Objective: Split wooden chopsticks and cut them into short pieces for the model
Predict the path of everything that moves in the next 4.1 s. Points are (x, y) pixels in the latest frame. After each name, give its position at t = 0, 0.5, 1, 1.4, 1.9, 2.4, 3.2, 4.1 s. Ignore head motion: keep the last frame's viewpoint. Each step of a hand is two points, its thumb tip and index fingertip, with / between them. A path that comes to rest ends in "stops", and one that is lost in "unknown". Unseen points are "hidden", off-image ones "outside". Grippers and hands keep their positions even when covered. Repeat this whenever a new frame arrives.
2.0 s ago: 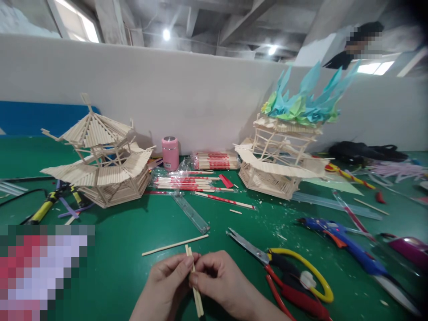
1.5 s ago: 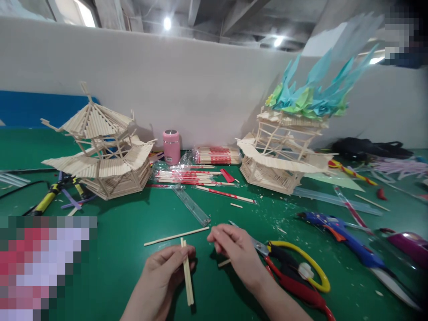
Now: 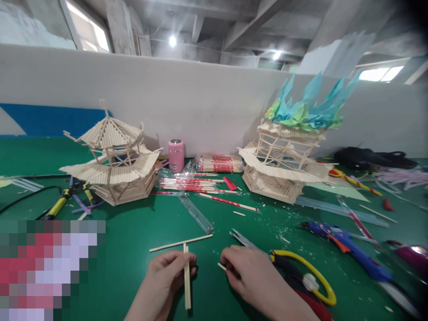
short wooden chopstick offcut: (223, 267) (218, 262) (220, 266) (220, 266) (220, 266) (220, 266) (252, 226) (252, 223)
right hand: (233, 268)/(226, 272) (224, 260)/(219, 265) (221, 251)/(213, 251) (234, 244)/(227, 242) (294, 273)/(289, 264) (234, 265)/(223, 259) (257, 223)/(251, 224) (179, 285)/(194, 299)

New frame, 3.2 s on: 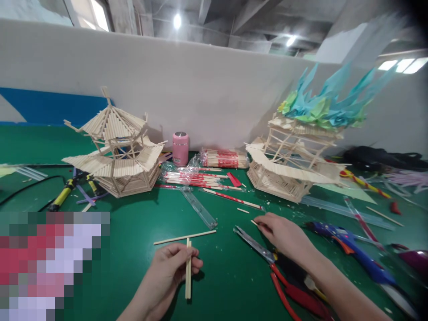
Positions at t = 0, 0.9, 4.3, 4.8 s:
pair of cut wooden chopsticks: (189, 269) (192, 266) (201, 278) (202, 281)
scissors with yellow and red handles: (281, 267) (281, 267) hidden (253, 271)
left hand: (195, 245)/(198, 254) (198, 248)/(199, 251) (209, 252)/(214, 268) (213, 256)/(217, 271)
right hand: (262, 222)/(255, 221) (184, 279)/(199, 294) unknown

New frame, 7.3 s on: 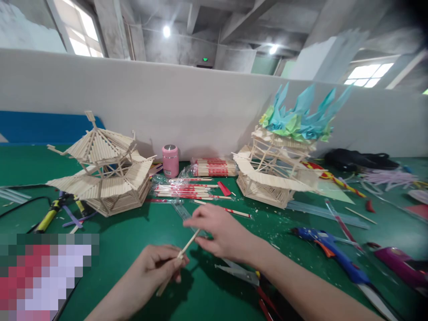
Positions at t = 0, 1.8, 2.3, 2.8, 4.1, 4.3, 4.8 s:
pair of cut wooden chopsticks: (170, 275) (187, 251) (187, 249) (185, 249) (193, 258) stops
long wooden chopstick: (188, 245) (246, 244) (217, 257) (191, 269) (201, 280) (199, 277) (198, 272)
left hand: (188, 255)/(191, 272) (192, 226)/(195, 229) (190, 227)/(191, 227) (191, 225)/(193, 228) (198, 230)/(204, 233) (198, 232)/(203, 237) (199, 232)/(203, 240)
right hand: (198, 237)/(189, 224) (245, 249)/(244, 244) unknown

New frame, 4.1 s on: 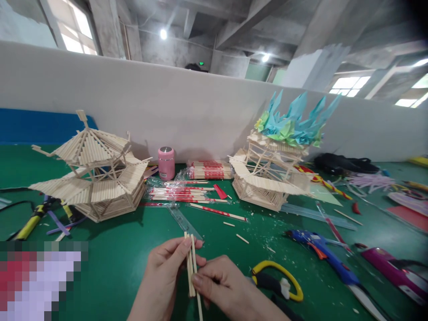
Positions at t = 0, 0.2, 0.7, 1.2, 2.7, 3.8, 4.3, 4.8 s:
long wooden chopstick: (198, 290) (196, 287) (195, 281) (192, 282) (192, 287) stops
right hand: (192, 274)/(196, 308) (192, 276)/(205, 305) (194, 277)/(214, 299) (194, 265)/(211, 291) (185, 263)/(193, 278) stops

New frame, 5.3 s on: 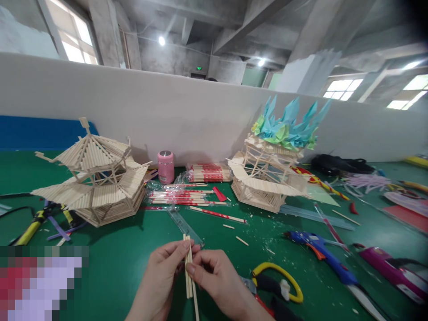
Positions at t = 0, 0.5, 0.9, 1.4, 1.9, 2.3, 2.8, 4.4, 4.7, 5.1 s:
pair of cut wooden chopsticks: (187, 267) (190, 266) (191, 260) (202, 260) (201, 266) (200, 266) (200, 265) (200, 259) (199, 260) (197, 265)
long wooden chopstick: (194, 289) (197, 286) (201, 278) (210, 268) (204, 267) (203, 267) (203, 266) (202, 261) (201, 261) (199, 266)
left hand: (194, 240)/(197, 241) (192, 238)/(196, 239) (191, 239)/(193, 240) (206, 253)/(209, 259) (209, 260)/(213, 271) (209, 261)/(213, 269) (213, 259)/(213, 270) unknown
right hand: (186, 264)/(199, 280) (188, 262)/(200, 278) (192, 253)/(203, 270) (202, 230)/(206, 246) (199, 231)/(201, 245) (199, 231)/(200, 245) (199, 232)/(199, 244) (199, 232)/(200, 247) (200, 233)/(201, 247) (199, 231)/(195, 241)

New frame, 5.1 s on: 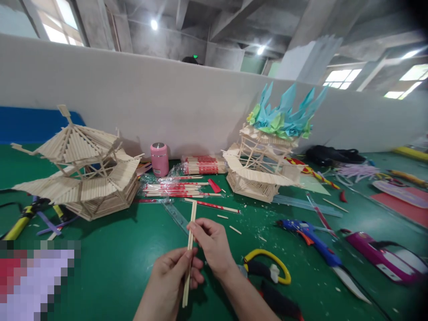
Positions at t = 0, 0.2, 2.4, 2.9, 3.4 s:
right hand: (191, 221)/(187, 231) (190, 220)/(187, 231) (196, 223)/(197, 238) (194, 221)/(197, 238) (194, 217)/(195, 231)

